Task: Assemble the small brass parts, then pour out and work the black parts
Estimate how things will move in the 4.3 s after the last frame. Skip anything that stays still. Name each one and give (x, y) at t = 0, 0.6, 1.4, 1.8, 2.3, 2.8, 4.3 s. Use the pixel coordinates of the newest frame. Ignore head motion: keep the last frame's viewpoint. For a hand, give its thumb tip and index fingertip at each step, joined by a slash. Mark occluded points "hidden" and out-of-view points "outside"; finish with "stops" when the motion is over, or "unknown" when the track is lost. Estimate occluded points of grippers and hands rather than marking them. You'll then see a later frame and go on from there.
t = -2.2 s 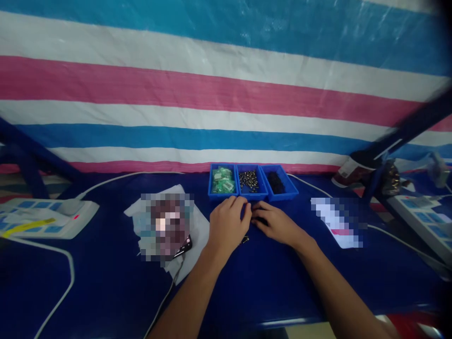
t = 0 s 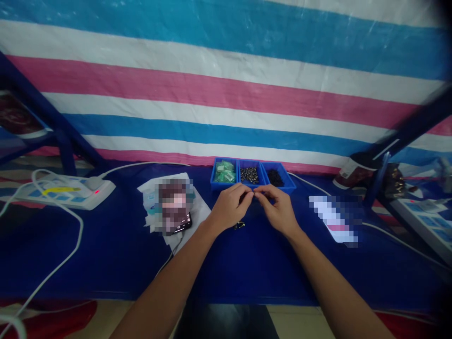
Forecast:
left hand: (251, 192)/(253, 197) (237, 182)/(237, 184) (241, 187)/(241, 190) (243, 188)/(243, 191) (253, 193)/(249, 205) (253, 193)/(251, 201) (247, 191)/(247, 195)
right hand: (257, 193)/(254, 193) (250, 205)/(250, 202) (242, 216)/(241, 218) (249, 202)/(249, 204) (253, 200)/(255, 199) (255, 198)/(253, 193) (254, 203)/(256, 200)

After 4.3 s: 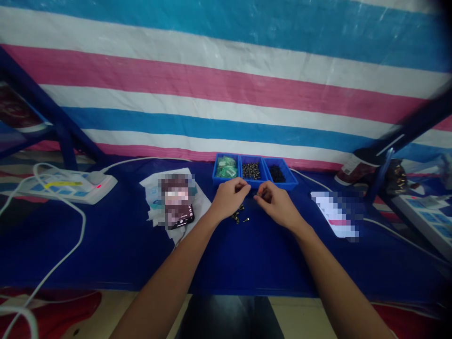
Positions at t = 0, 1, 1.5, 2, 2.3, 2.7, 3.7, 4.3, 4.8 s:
left hand: (250, 187)/(250, 190) (255, 189)/(255, 196) (241, 172)/(246, 185) (237, 170)/(241, 180) (239, 171)/(242, 182) (239, 172)/(243, 183) (255, 190)/(257, 195) (254, 189)/(253, 191) (241, 173)/(241, 180)
right hand: (257, 198)/(259, 196) (260, 191)/(254, 190) (260, 189)/(261, 187) (246, 210)/(241, 205) (245, 210)/(242, 208) (247, 207)/(242, 206) (255, 193)/(256, 189) (257, 192)/(251, 191) (255, 193)/(257, 184)

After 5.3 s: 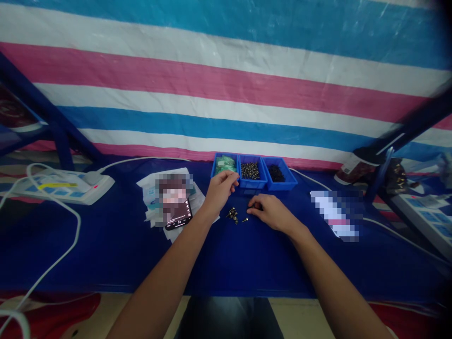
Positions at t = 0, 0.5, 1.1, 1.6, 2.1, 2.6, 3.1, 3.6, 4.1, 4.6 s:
small brass part: (248, 210) (251, 207) (255, 190) (252, 193) (254, 190) hidden hidden hidden hidden hidden
small brass part: (245, 220) (245, 220) (245, 220) (245, 220) (245, 220) (245, 220) (244, 217) (248, 202) (255, 195) (252, 197)
left hand: (239, 174)/(239, 181) (240, 176)/(240, 182) (255, 190)/(254, 194) (254, 189)/(253, 194) (255, 186)/(253, 196) (225, 166)/(226, 171) (231, 170)/(232, 174) (249, 183)/(249, 189) (258, 192)/(254, 196) (256, 193)/(254, 195)
right hand: (249, 211)/(249, 209) (253, 207)/(251, 207) (257, 192)/(253, 189) (253, 195)/(251, 191) (256, 191)/(256, 197) (252, 198)/(255, 192) (246, 217)/(247, 216) (249, 205)/(256, 206) (253, 197)/(256, 200) (251, 201)/(255, 191)

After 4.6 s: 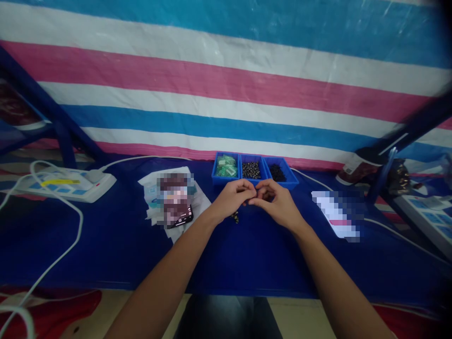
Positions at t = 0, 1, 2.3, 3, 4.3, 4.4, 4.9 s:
left hand: (257, 192)/(255, 194) (237, 170)/(239, 177) (242, 174)/(241, 183) (244, 176)/(243, 184) (240, 175)/(238, 184) stops
right hand: (252, 200)/(255, 191) (265, 182)/(272, 169) (239, 209)/(233, 205) (250, 194)/(248, 190) (240, 218)/(236, 215) (240, 217)/(236, 216) (245, 210)/(243, 212)

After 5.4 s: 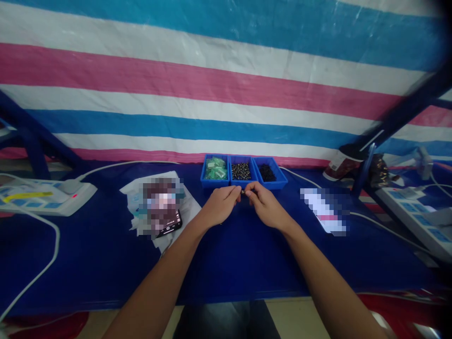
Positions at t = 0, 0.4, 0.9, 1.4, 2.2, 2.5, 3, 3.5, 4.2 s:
left hand: (241, 186)/(240, 203) (242, 188)/(242, 203) (221, 170)/(225, 184) (223, 171)/(228, 181) (227, 175)/(230, 183) (227, 176)/(229, 183) (229, 176)/(229, 184) (235, 183)/(236, 186) (243, 190)/(244, 186)
right hand: (248, 191)/(246, 195) (246, 190)/(246, 201) (244, 195)/(250, 192) (226, 218)/(223, 217) (244, 194)/(249, 185) (232, 213)/(224, 209) (229, 217)/(221, 217) (244, 194)/(240, 192) (246, 188)/(244, 189)

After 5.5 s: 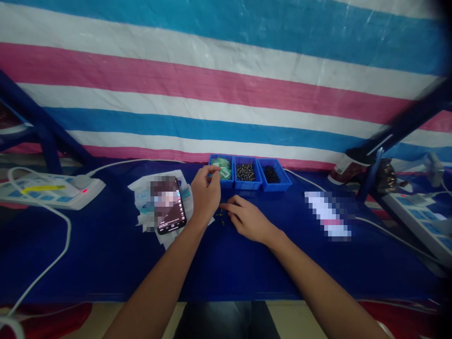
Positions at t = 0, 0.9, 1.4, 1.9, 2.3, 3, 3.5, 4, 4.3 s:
left hand: (217, 173)/(221, 171) (237, 180)/(240, 186) (247, 191)/(249, 193) (246, 190)/(245, 187) (229, 169)/(235, 176) (217, 164)/(226, 173) (226, 170)/(231, 177) (244, 187)/(245, 191) (244, 189)/(245, 193)
right hand: (233, 214)/(219, 208) (244, 198)/(241, 196) (245, 195)/(246, 194) (248, 193)/(243, 193) (252, 189)/(254, 203) (231, 214)/(217, 208) (237, 207)/(230, 207) (248, 192)/(246, 191) (245, 193)/(246, 188)

